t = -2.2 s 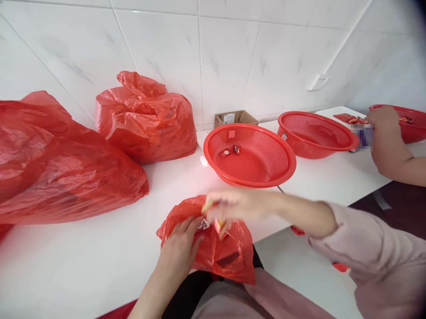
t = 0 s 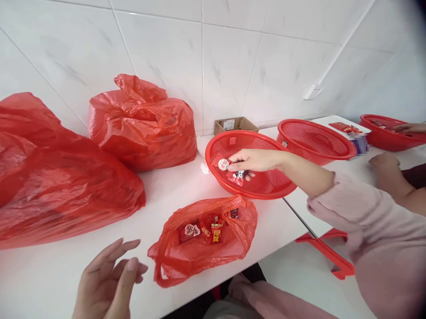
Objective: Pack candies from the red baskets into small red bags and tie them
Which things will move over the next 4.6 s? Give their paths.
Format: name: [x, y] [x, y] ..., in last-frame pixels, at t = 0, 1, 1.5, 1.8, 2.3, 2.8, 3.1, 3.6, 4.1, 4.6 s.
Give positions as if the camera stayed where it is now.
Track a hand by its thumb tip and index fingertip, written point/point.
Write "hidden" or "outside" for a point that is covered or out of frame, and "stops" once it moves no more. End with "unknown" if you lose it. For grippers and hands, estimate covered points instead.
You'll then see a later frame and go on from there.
small red plastic bag: [203, 241] [206, 231] [216, 247] [221, 244] hidden outside [183, 318] [215, 272] [202, 257] [202, 254]
white and dark wrapped candies: [232, 172] [228, 245] [228, 245] [228, 245] hidden hidden hidden hidden hidden hidden
left hand: [133, 256]/[121, 242] [192, 222]/[190, 208] outside unknown
right hand: [226, 170]/[229, 176] [220, 226]/[214, 207] [267, 217]/[254, 214] [273, 207]/[264, 210] unknown

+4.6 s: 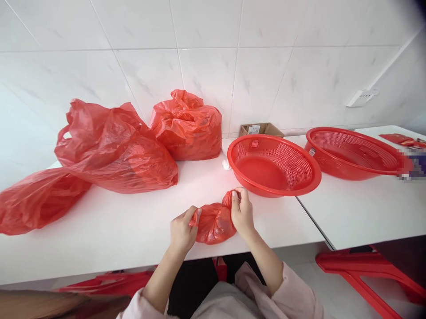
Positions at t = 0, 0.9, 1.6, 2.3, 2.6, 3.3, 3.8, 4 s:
small red plastic bag: [214, 222] [211, 223] [201, 254] [208, 230] [204, 210] [205, 230] [203, 229] [199, 230]
left hand: [198, 211]/[198, 222] [181, 227]/[183, 239] [179, 225]/[199, 239] [199, 204]/[208, 205] [202, 210]/[204, 207] [199, 209]/[197, 199] [199, 213]/[202, 210] [192, 212]/[199, 208]
right hand: [232, 195]/[230, 196] [239, 190]/[241, 202] [223, 181]/[229, 193] [211, 193]/[213, 191] [216, 207]/[217, 205] [206, 216]/[205, 205] [204, 212]/[206, 214] [208, 218]/[210, 222]

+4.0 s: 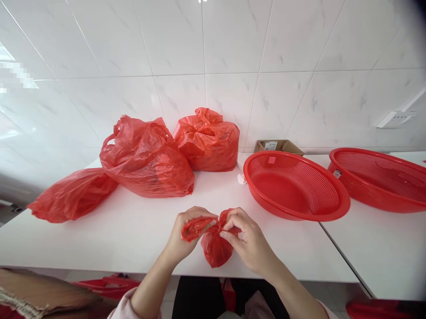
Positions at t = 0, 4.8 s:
left hand: [210, 222]/[217, 220] [140, 139]/[122, 127]

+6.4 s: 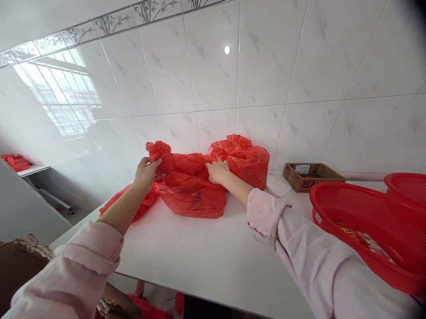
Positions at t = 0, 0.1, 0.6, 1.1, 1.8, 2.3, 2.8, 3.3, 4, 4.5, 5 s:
small red plastic bag: [170, 160] [164, 157] [179, 133] [305, 252] [278, 246] [296, 247] [259, 243] [268, 242] [263, 246] [298, 270] [315, 280]
left hand: [164, 159]/[159, 160] [160, 155]/[156, 157] [172, 140]/[175, 138] [227, 231]/[225, 227] [234, 229]/[233, 229] [246, 236]/[249, 238] [243, 243]/[241, 247] [250, 255]/[249, 254] [229, 231]/[235, 215] [256, 238]/[264, 226] [277, 235]/[276, 227]
right hand: [210, 175]/[208, 168] [208, 172]/[206, 166] [207, 144]/[205, 131] [336, 222]/[330, 221] [322, 242]/[316, 228] [345, 246]/[338, 227] [278, 250]/[274, 238] [310, 253]/[303, 239] unknown

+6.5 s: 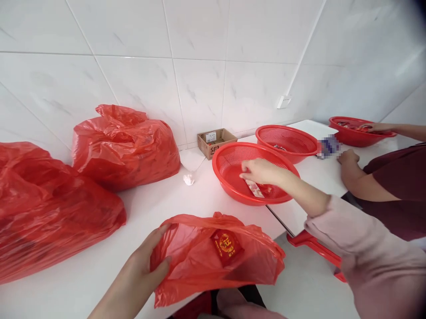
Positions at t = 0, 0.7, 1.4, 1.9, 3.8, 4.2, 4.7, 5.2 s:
small red plastic bag: [216, 257] [218, 251] [200, 252] hidden [199, 255] [193, 261] [153, 256] [157, 277]
long pink candy packet: [254, 187] [225, 197] [200, 236] [200, 236] [200, 236] [200, 236] hidden hidden
small red candy packet: [259, 185] [259, 185] [259, 185] [255, 178] [181, 263] [181, 263] hidden hidden
small red and orange candy: [268, 192] [268, 192] [268, 192] hidden [226, 176] [183, 245] hidden hidden
left hand: [169, 255]/[172, 224] [180, 234]/[178, 210] [165, 254]/[168, 223] unknown
right hand: [240, 181]/[241, 179] [236, 203]/[228, 201] [255, 176]/[250, 165] [253, 184]/[250, 179] [227, 182]/[224, 184] [211, 265]/[209, 249] [240, 183]/[235, 184] [183, 198]/[180, 196]

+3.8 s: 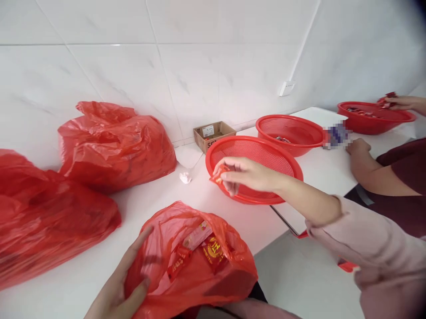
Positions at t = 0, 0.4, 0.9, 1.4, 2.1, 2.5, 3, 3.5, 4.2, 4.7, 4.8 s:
small red plastic bag: [192, 261] [184, 270] [134, 272] [117, 318] [109, 296] [143, 269] [146, 287] [148, 265] [168, 268] [161, 272] [156, 274]
small red and orange candy: [218, 175] [174, 252] hidden hidden hidden hidden hidden hidden hidden hidden hidden
left hand: [149, 266]/[148, 230] [144, 318]/[155, 276] unknown
right hand: [219, 183]/[217, 185] [203, 274]/[202, 255] [231, 186]/[227, 187] [141, 221]/[137, 218] [139, 246]/[154, 242] [143, 214]/[130, 211] [171, 217]/[176, 228] [157, 225]/[162, 224] [173, 228]/[177, 233] [178, 218]/[183, 223] [181, 212]/[185, 218]

